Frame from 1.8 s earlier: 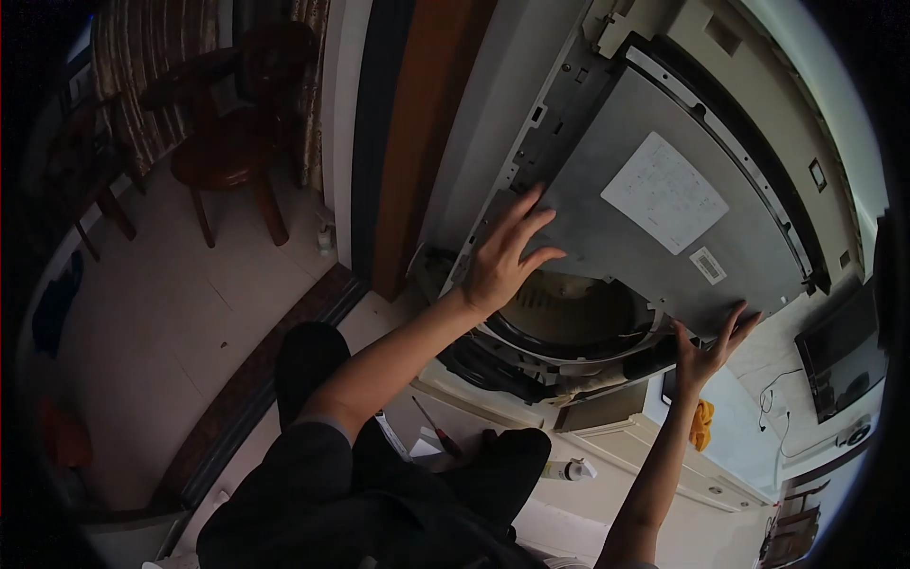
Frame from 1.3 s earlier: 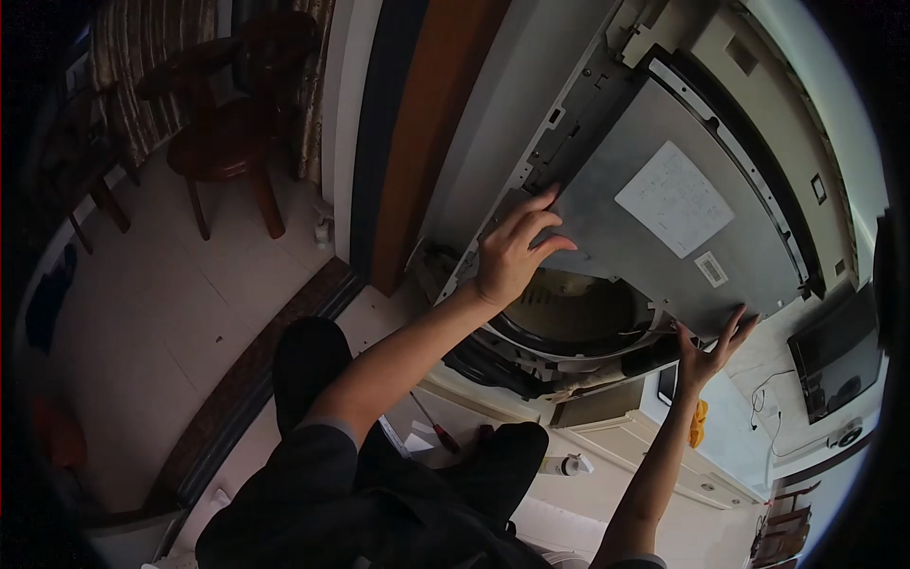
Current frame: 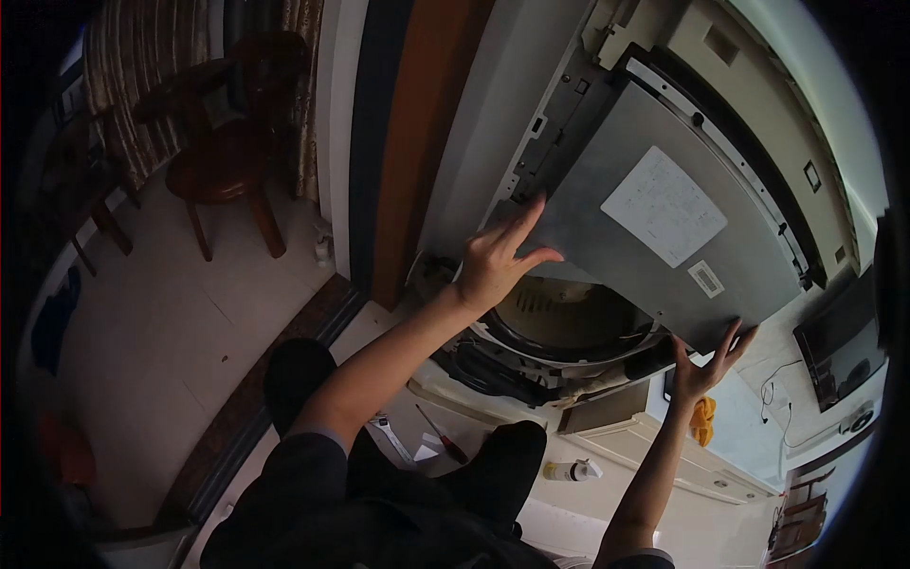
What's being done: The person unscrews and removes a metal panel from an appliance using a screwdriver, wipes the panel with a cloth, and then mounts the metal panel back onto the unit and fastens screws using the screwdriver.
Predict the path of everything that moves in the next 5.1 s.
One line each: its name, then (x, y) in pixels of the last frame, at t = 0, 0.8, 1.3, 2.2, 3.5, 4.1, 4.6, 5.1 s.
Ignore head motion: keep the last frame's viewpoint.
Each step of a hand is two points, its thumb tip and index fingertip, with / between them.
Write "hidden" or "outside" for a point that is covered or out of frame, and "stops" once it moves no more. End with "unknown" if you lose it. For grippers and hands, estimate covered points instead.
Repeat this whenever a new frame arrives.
gray metal panel with white labels: (674, 225) (672, 225) (672, 226) (678, 232) (698, 249) (723, 264) (718, 259) (727, 268)
left hand: (556, 258)/(543, 196) (554, 250)/(544, 190) (554, 253)/(543, 195) (557, 254)/(544, 201) (668, 264)/(704, 244) (669, 260)/(695, 231) (664, 255)/(691, 230) (688, 275)/(716, 268)
right hand: (678, 332)/(740, 318) (677, 333)/(739, 321) (676, 332)/(738, 318) (681, 327)/(743, 307) (692, 351)/(730, 342) (700, 345)/(738, 334) (707, 324)/(747, 325) (705, 320)/(747, 322)

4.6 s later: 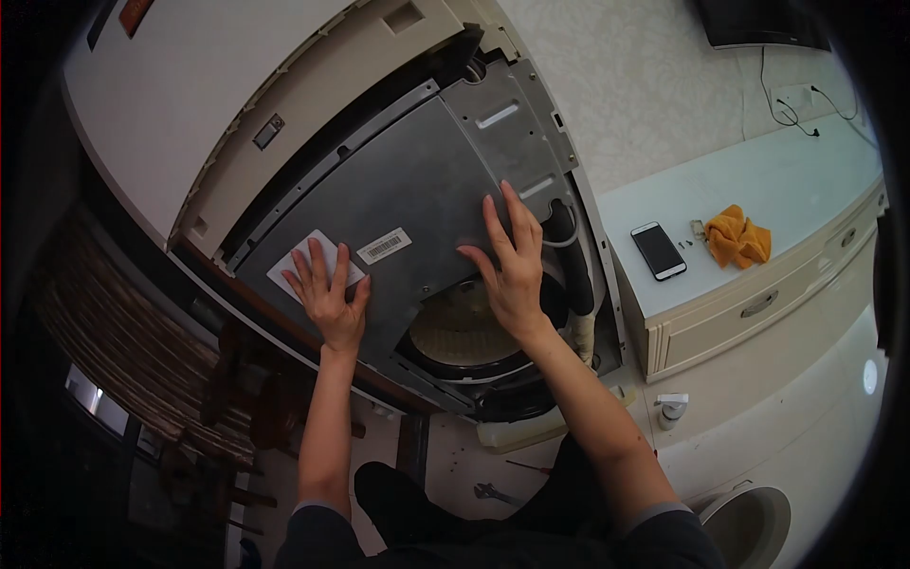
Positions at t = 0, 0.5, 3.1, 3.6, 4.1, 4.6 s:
small screw: hidden hidden hidden (515, 168) (461, 118) (454, 116)

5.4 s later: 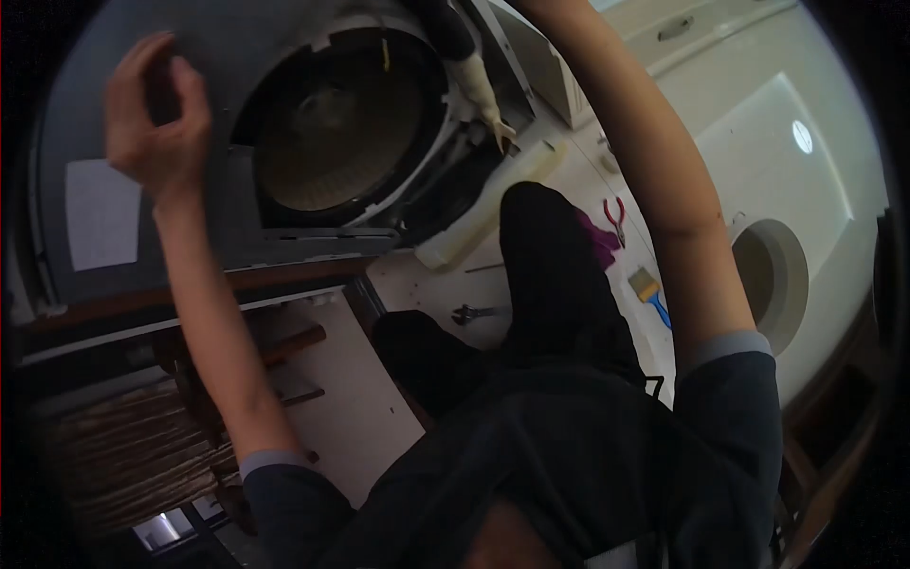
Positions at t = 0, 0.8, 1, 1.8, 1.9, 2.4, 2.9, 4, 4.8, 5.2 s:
gray metal panel with white labels: (156, 135) hidden hidden (102, 134) (101, 134) (103, 130) stops
red and black screwdriver: (492, 266) (510, 258) (515, 260) hidden hidden hidden hidden hidden hidden hidden
left hand: (174, 56)/(171, 34) (221, 38)/(216, 26) (205, 41)/(199, 28) (167, 66)/(154, 53) stops
right hand: outside (531, 266)/(528, 255) (527, 265)/(524, 257) unknown

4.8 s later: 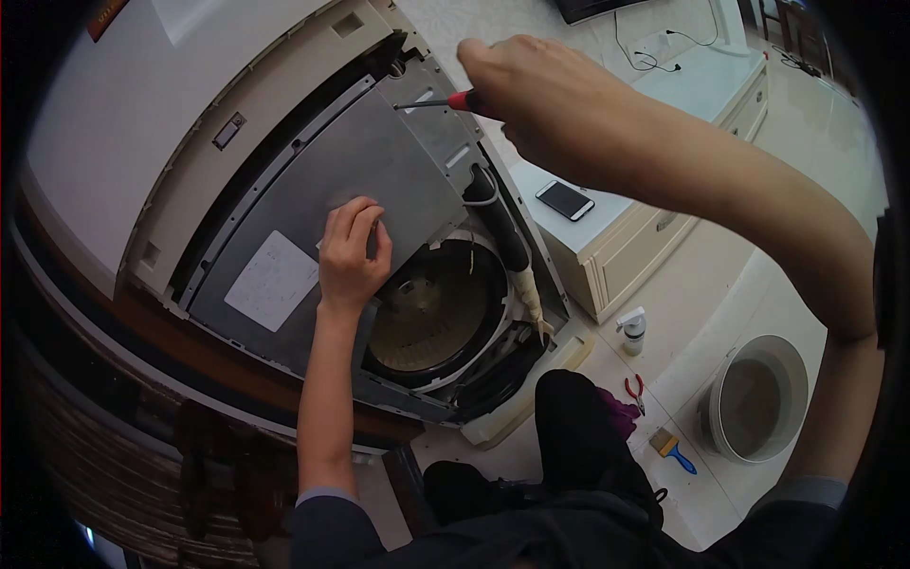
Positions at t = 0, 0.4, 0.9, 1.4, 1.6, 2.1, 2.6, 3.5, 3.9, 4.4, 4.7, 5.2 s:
red and black screwdriver: (456, 101) (464, 102) (447, 93) (426, 91) (447, 91) (433, 98) (432, 102) (456, 107) (559, 270) (604, 364) (600, 395) (562, 398)
small screw: (395, 107) (395, 108) (395, 108) (397, 109) (398, 108) (398, 107) (400, 107) (386, 125) hidden hidden hidden hidden
right hand: (493, 109)/(490, 97) (492, 108)/(498, 81) (490, 85)/(482, 62) (467, 87)/(464, 88) (481, 93)/(465, 88) (481, 95)/(466, 91) (471, 110)/(471, 95) (487, 126)/(502, 116) (663, 306)/(665, 294) (605, 383)/(609, 380) (598, 415)/(602, 411) (564, 419)/(573, 409)

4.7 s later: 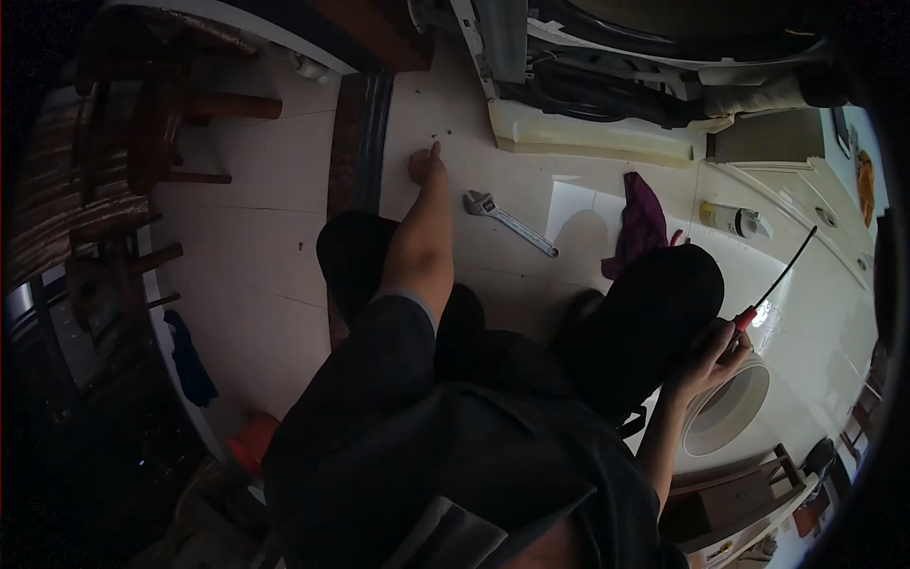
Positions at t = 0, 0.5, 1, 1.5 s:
red and black screwdriver: (749, 313) (729, 267) (748, 295) (796, 325)
small screw: hidden hidden (705, 85) (758, 44)
left hand: (438, 147)/(428, 155) (468, 132)/(464, 136) (687, 75)/(702, 72) (733, 24)/(761, 34)
right hand: (728, 325)/(730, 323) (710, 290)/(724, 289) (732, 340)/(762, 326) (769, 375)/(804, 358)

